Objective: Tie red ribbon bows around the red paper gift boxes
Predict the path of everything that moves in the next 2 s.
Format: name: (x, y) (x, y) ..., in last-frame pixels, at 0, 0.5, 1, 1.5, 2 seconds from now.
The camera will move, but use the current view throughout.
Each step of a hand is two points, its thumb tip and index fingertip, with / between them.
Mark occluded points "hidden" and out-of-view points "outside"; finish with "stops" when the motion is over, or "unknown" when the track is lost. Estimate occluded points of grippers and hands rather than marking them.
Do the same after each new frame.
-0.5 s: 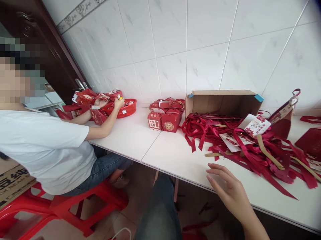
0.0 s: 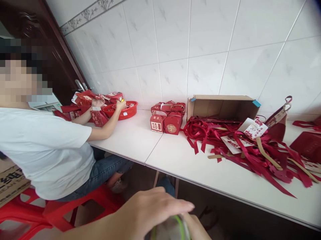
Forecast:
green bottle with steel lid: (171, 230) (207, 222) (200, 206) stops
left hand: outside/(178, 199) (226, 232)/(232, 221) (205, 220)/(190, 166) (216, 233)/(198, 169) (210, 229)/(205, 174)

